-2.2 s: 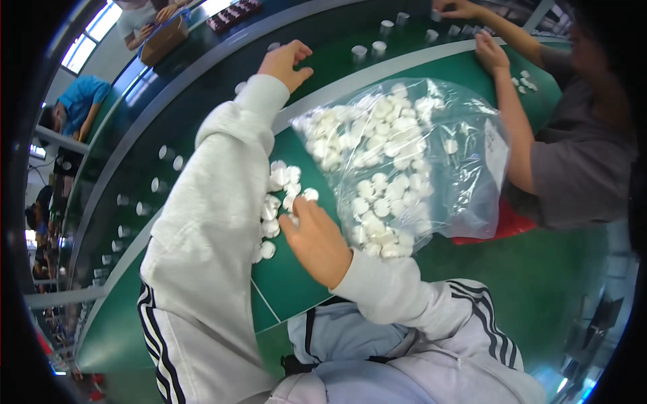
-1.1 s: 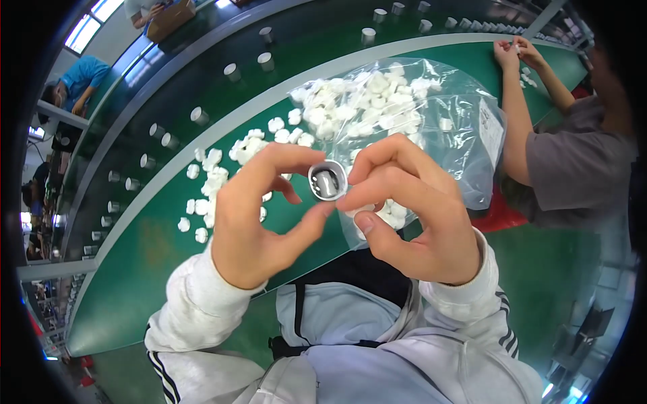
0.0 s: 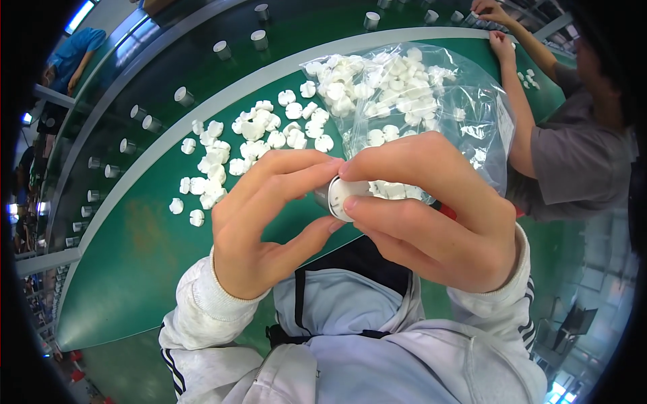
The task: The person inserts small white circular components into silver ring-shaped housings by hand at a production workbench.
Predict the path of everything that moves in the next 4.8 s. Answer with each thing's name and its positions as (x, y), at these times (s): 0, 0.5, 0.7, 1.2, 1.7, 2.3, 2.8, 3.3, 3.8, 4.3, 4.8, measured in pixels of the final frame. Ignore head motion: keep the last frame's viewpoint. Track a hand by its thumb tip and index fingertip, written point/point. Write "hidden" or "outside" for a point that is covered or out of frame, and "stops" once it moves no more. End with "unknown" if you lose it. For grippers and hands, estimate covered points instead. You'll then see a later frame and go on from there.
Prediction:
silver ring housing: (334, 196) (343, 206) (351, 210) (350, 212) (348, 208) (307, 68) (264, 41) (239, 52) stops
silver ring housing: (431, 17) (431, 17) (431, 17) (431, 17) (431, 17) (431, 17) (431, 17) (431, 17) (417, 21) (396, 29) (338, 210)
white circular insert: (349, 197) (356, 207) (364, 211) (358, 212) (351, 209) (301, 72) (262, 38) (241, 48) stops
white circular insert: hidden hidden hidden hidden hidden hidden (317, 121) (303, 186) (396, 194) (418, 180) (344, 200)
left hand: (329, 219)/(337, 169) (331, 227)/(344, 177) (335, 230)/(352, 179) (336, 229)/(354, 179) (333, 226)/(350, 175) (296, 83)/(308, 49) (261, 49)/(259, 32) (350, 25)/(349, 10) (393, 25)/(398, 23) (377, 23)/(381, 5) (327, 233)/(344, 203)
right hand: (367, 220)/(357, 203) (374, 237)/(362, 216) (378, 235)/(374, 219) (384, 241)/(376, 228) (370, 247)/(371, 220) (405, 188)/(415, 159) (310, 163)/(308, 146) (304, 197)/(308, 186) (396, 210)/(395, 174) (407, 205)/(411, 162) (327, 222)/(354, 192)

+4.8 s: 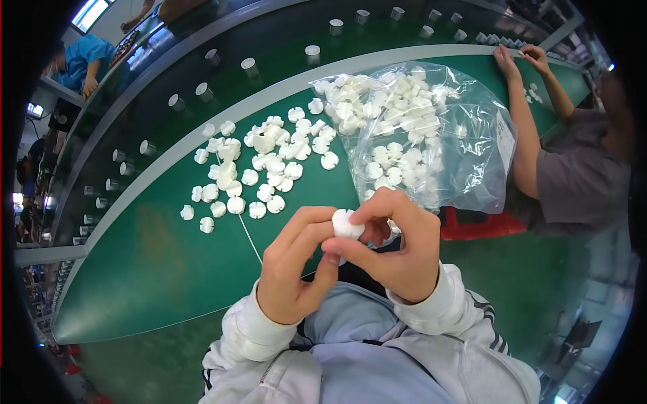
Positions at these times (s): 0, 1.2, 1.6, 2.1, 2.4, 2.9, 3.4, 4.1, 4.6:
silver ring housing: (342, 232) (325, 235) (322, 240) (325, 243) (319, 233) (307, 158) (237, 80) hidden hidden
white circular insert: (347, 224) (341, 233) (339, 241) (331, 245) (325, 233) (313, 151) (235, 76) hidden hidden
left hand: (331, 255)/(347, 227) (336, 254)/(306, 204) (335, 256)/(302, 213) (334, 255)/(298, 220) (327, 248)/(299, 228) (307, 173)/(307, 135) (238, 84)/(234, 66) (259, 89)/(257, 82) (257, 69)/(260, 60)
right hand: (330, 244)/(357, 216) (348, 263)/(340, 233) (351, 270)/(341, 251) (354, 275)/(343, 251) (334, 269)/(340, 245) (336, 206)/(323, 140) (389, 222)/(393, 176) (362, 237)/(353, 206) (305, 181)/(300, 171)

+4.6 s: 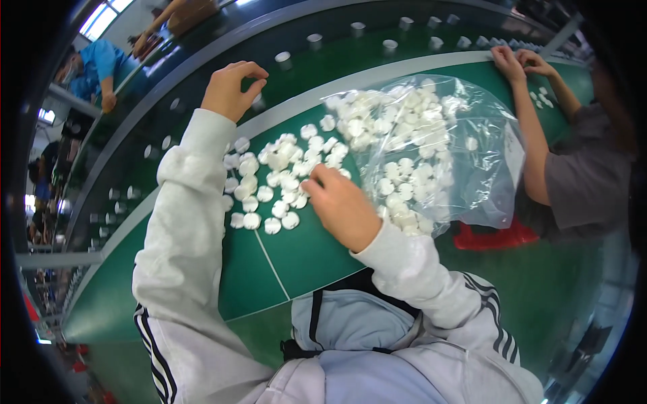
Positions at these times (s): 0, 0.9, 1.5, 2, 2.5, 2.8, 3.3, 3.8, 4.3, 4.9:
silver ring housing: (389, 46) (381, 47) (358, 279) (346, 384) outside outside outside outside outside outside
white circular insert: (308, 185) (402, 246) (371, 281) (383, 371) (354, 390) outside (332, 397) outside hidden hidden
left hand: (262, 84)/(264, 75) (371, 52)/(376, 38) (348, 272)/(353, 225) (353, 325)/(295, 321) (354, 345)/(323, 371) (353, 354)/(318, 378) (337, 351)/(304, 375) (353, 374)/(299, 390) (337, 375)/outside (318, 370)/outside
right hand: (315, 197)/(309, 188) (391, 271)/(388, 231) (364, 287)/(376, 244) (369, 347)/(393, 316) (351, 363)/(367, 349) (351, 373)/(354, 388) (361, 367)/(339, 379) (347, 381)/(336, 382) (350, 397)/(347, 398) (337, 388)/(327, 388)

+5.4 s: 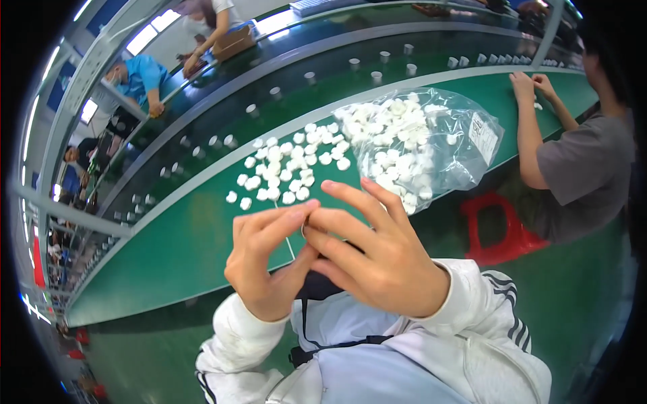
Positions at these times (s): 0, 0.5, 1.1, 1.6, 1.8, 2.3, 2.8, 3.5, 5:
silver ring housing: (306, 228) (299, 89) (285, 107) (274, 95) stops
silver ring housing: (376, 77) (376, 77) (376, 77) (376, 77) (376, 77) (376, 77) (376, 77) (351, 89) (314, 92)
white circular insert: hidden (299, 86) (285, 104) (274, 95) stops
white circular insert: hidden (346, 136) (339, 151) (343, 113) (354, 97) (371, 46) (362, 81) (353, 87) (319, 90)
left hand: (312, 238)/(300, 210) (305, 98)/(296, 77) (291, 114)/(284, 102) (345, 117)/(348, 115) (355, 102)/(355, 101) (396, 157)/(399, 142) (417, 296)/(426, 291) (419, 292)/(425, 288) (330, 131)/(315, 95)
right hand: (326, 260)/(315, 230) (399, 171)/(389, 147) (345, 173)/(340, 161) (356, 124)/(349, 109) (368, 112)/(360, 97) (394, 57)/(383, 44) (367, 84)/(367, 80) (359, 92)/(359, 87) (341, 113)/(330, 96)

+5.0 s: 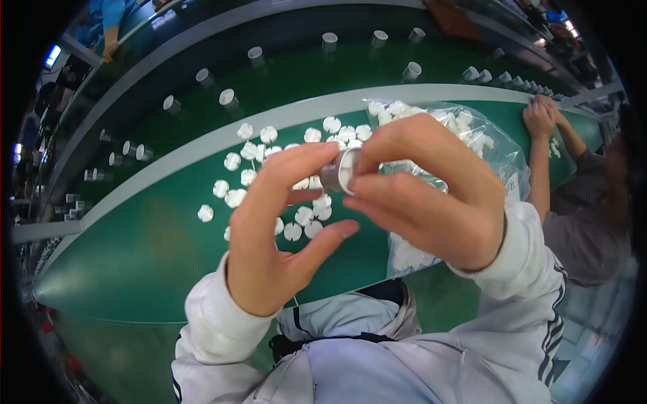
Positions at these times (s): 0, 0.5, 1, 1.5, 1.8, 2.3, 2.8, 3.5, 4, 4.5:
silver ring housing: (340, 172) (361, 283) (366, 275) (369, 268) (370, 259) (376, 252) (372, 226) (382, 215) (383, 213) (388, 211)
white circular insert: (351, 171) (374, 303) (381, 296) (386, 290) (391, 275) (413, 271) (410, 228) (419, 220) (412, 215) (409, 211)
left hand: (343, 224)/(332, 150) (351, 268)/(350, 236) (340, 289)/(344, 264) (355, 274)/(360, 238) (353, 265)/(357, 230) (359, 261)/(368, 228) (358, 236)/(363, 204) (370, 224)/(374, 193) (371, 219)/(374, 191) (366, 215)/(380, 192)
right hand: (373, 200)/(371, 185) (384, 275)/(374, 271) (358, 308)/(369, 294) (402, 262)/(402, 257) (397, 265)/(402, 259) (406, 246)/(408, 247) (389, 238)/(395, 215) (394, 245)/(404, 229) (397, 245)/(399, 235) (390, 249)/(403, 229)

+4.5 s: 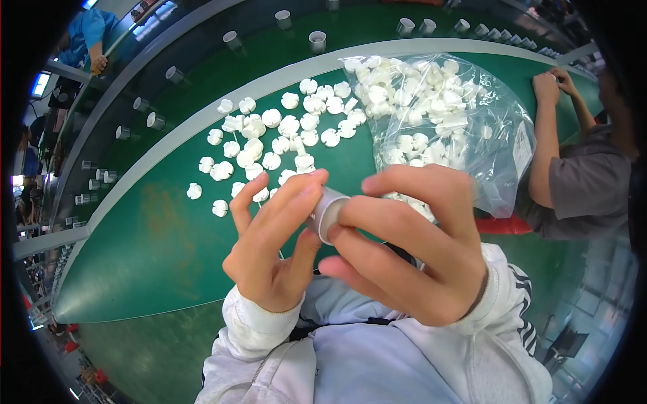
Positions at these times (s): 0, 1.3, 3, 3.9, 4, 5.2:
silver ring housing: (329, 214) hidden (222, 73) stops
silver ring housing: (317, 41) (317, 41) (326, 88) (355, 127) (356, 127) (343, 147)
white circular insert: (335, 220) hidden (226, 67) stops
white circular insert: hidden hidden (375, 116) (356, 117) (359, 120) (356, 155)
left hand: (315, 217)/(316, 188) (267, 32)/(264, 21) (326, 101)/(339, 73) (352, 147)/(354, 106) (354, 147)/(357, 105) (336, 176)/(351, 128)
right hand: (342, 265)/(349, 242) (394, 200)/(387, 167) (379, 137)/(381, 124) (367, 141)/(371, 121) (365, 142)/(371, 119) (377, 185)/(370, 162)

